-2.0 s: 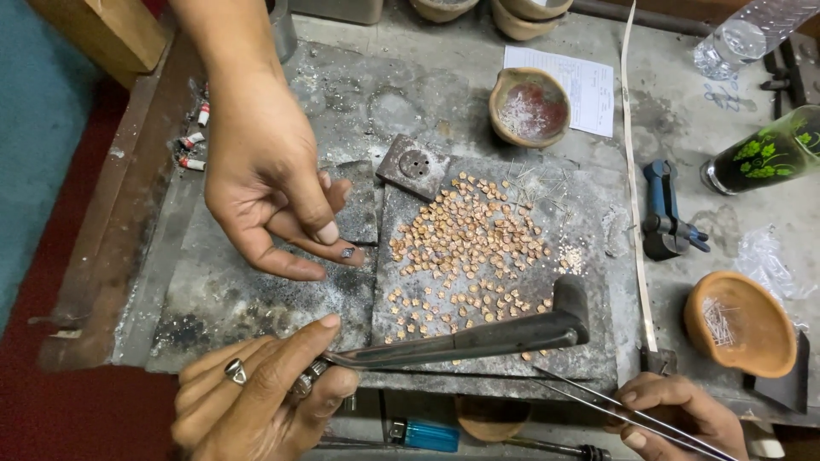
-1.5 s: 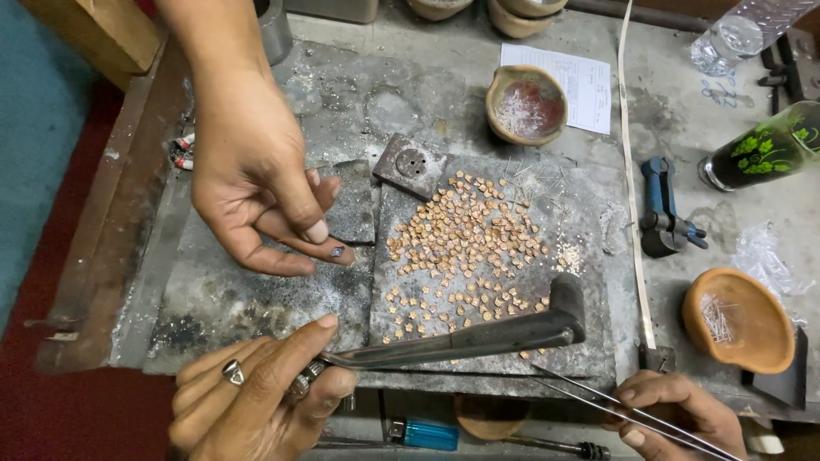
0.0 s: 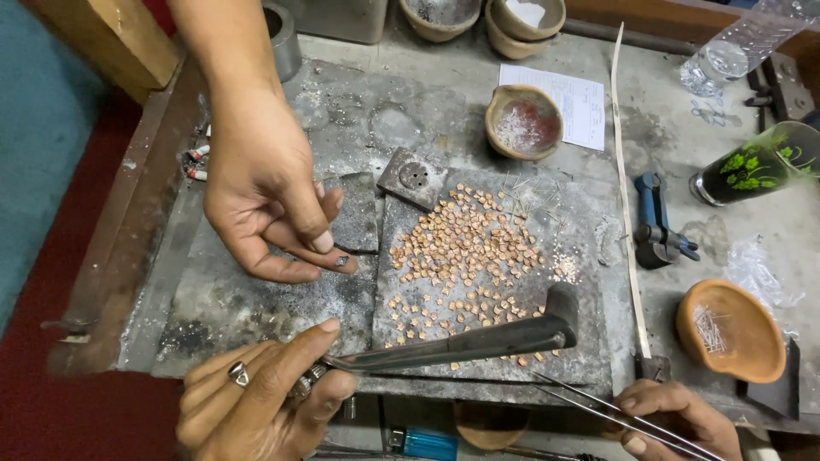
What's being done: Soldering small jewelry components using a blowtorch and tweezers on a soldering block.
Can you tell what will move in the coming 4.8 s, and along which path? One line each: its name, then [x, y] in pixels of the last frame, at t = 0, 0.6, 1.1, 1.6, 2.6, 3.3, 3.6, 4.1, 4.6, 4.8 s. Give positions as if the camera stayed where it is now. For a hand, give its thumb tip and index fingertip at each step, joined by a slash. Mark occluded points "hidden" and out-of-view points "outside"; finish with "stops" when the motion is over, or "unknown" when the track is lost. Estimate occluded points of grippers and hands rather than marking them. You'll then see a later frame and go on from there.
long steel tweezers: [634, 421] [632, 418] [678, 397] [671, 338] [663, 362] [657, 359] [641, 360] [657, 366] stops
right hand: [625, 442]/[628, 412] [626, 442]/[626, 412] [651, 397]/[662, 381] [620, 315]/[624, 305] [617, 344]/[625, 333] [603, 344]/[617, 328] [592, 347]/[598, 329] [606, 350]/[618, 337] [615, 349]/[627, 336] [613, 350]/[626, 335]

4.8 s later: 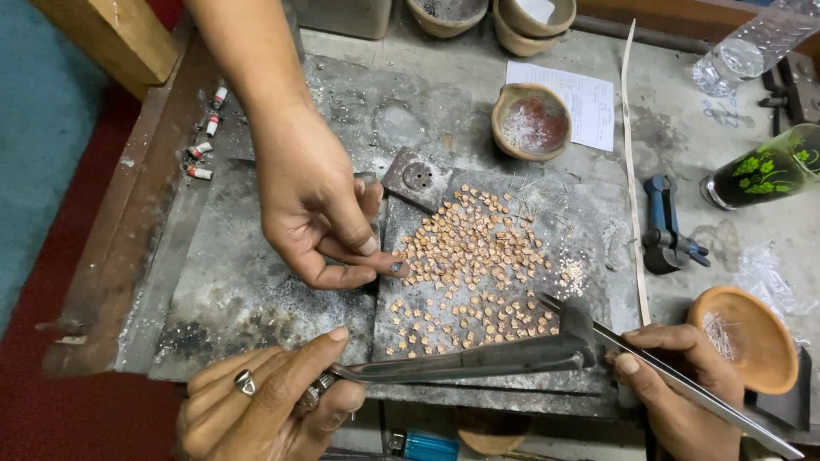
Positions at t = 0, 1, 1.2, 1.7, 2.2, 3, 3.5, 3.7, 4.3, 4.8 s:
metal blowtorch: [456, 364] [457, 364] [458, 364] [460, 364] [459, 363] [464, 365] [464, 364] [464, 366] [467, 360] [472, 349]
long steel tweezers: [669, 375] [671, 375] [680, 358] [684, 359] [679, 379] [702, 319] [707, 321] [693, 328] [723, 366] [672, 389]
left hand: [352, 386]/[334, 335] [354, 388]/[335, 336] [355, 387]/[335, 336] [354, 389]/[335, 337] [359, 388]/[338, 335] [364, 388]/[345, 335] [365, 389]/[346, 338] [369, 389]/[345, 338] [374, 386]/[353, 337] [402, 372]/[379, 331]
right hand: [620, 357]/[633, 342] [624, 355]/[636, 341] [634, 332]/[646, 321] [637, 333]/[644, 327] [631, 353]/[641, 347] [646, 292]/[654, 284] [635, 278]/[642, 281] [622, 285]/[635, 280] [716, 384]/[714, 359] [653, 373]/[665, 371]

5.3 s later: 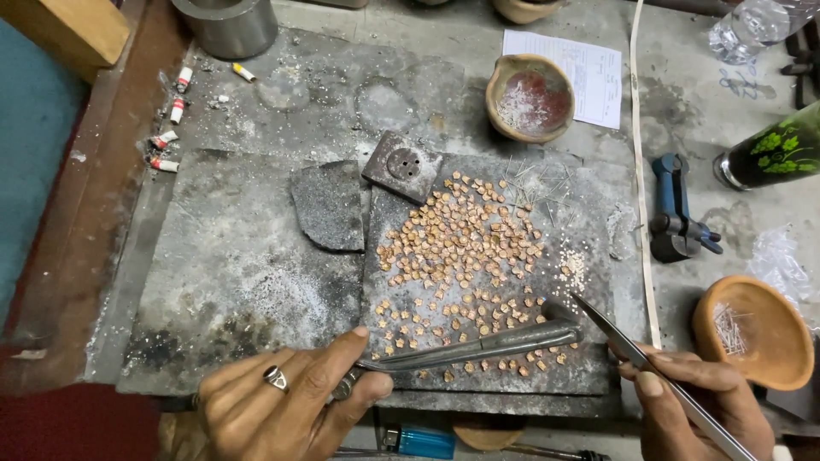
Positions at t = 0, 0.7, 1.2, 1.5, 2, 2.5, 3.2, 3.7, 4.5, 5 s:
metal blowtorch: [461, 351] [449, 370] [442, 376] [439, 371] [455, 376] [459, 367] stops
long steel tweezers: [659, 379] [644, 394] [628, 396] [637, 392] [646, 398] [638, 388] [643, 384] stops
left hand: [388, 376]/[364, 333] [367, 392]/[346, 345] [362, 394]/[340, 351] [364, 390]/[343, 347] [382, 397]/[353, 349] [392, 391]/[362, 345] stops
right hand: [648, 374]/[661, 369] [633, 395]/[645, 390] [616, 398]/[628, 394] [626, 398]/[638, 389] [635, 400]/[649, 396] [630, 385]/[643, 379] [632, 374]/[643, 371] stops

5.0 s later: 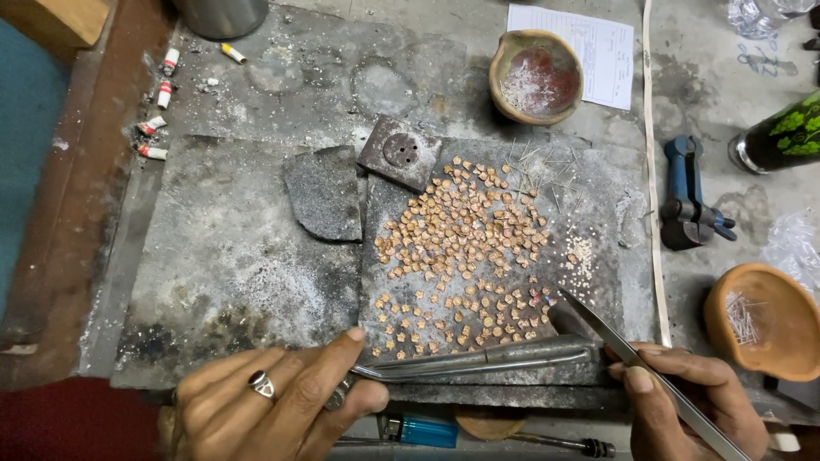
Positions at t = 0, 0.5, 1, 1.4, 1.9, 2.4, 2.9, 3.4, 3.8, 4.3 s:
metal blowtorch: [464, 361] [446, 348] [452, 347] [451, 351] [448, 335] [451, 348] [441, 355] stops
long steel tweezers: [655, 379] [681, 411] [719, 384] [706, 270] [720, 362] [693, 391] [660, 378] stops
left hand: [386, 387]/[359, 333] [344, 386]/[321, 327] [350, 384]/[326, 328] [350, 387]/[329, 333] [373, 366]/[343, 326] [363, 380]/[340, 329] stops
right hand: [636, 363]/[648, 361] [677, 426]/[682, 406] [687, 378]/[701, 364] [635, 250]/[646, 229] [727, 365]/[714, 342] [661, 373]/[661, 369] [639, 365]/[646, 355] [636, 364]/[641, 348] [631, 366]/[639, 348] [628, 363]/[634, 351]

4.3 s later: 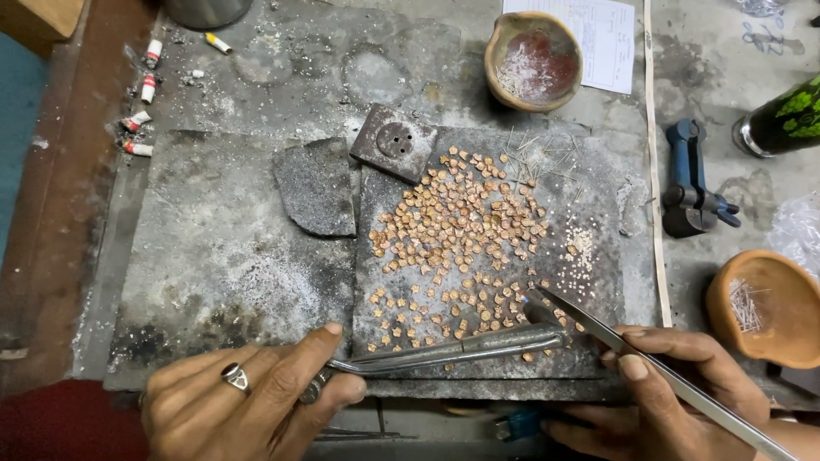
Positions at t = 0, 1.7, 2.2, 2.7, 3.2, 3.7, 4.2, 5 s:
metal blowtorch: [441, 352] [414, 335] [418, 334] [418, 339] [414, 322] [416, 334] [422, 331] [424, 332]
long steel tweezers: [661, 373] [685, 439] [511, 459] [509, 452] [597, 345] [710, 209] [714, 186] [719, 171]
left hand: [362, 377]/[339, 331] [299, 376]/[268, 329] [305, 382]/[272, 326] [300, 384]/[272, 329] [307, 368]/[279, 318] [311, 373]/[281, 324] [316, 374]/[292, 325] [319, 375]/[293, 324]
right hand: [630, 355]/[637, 342] [652, 447]/[648, 426] [670, 426]/outside outside [569, 442]/[548, 442] [657, 210]/[668, 184] [655, 188]/[653, 175] [652, 176]/[652, 159]

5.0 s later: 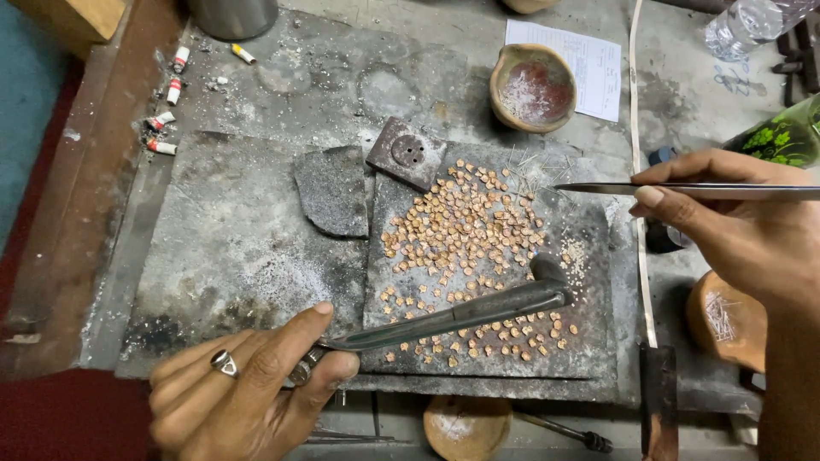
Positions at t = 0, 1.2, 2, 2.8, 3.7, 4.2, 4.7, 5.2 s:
long steel tweezers: [697, 191] [659, 381] [643, 364] [640, 364] [634, 362] stops
left hand: [345, 358]/[320, 311] [375, 350]/[348, 311] [360, 353]/[336, 315] [367, 360]/[343, 318] stops
right hand: [640, 193]/[640, 179] [635, 361]/[643, 358] [620, 344]/[625, 339] [616, 349]/[626, 343] [611, 347]/[620, 337] stops

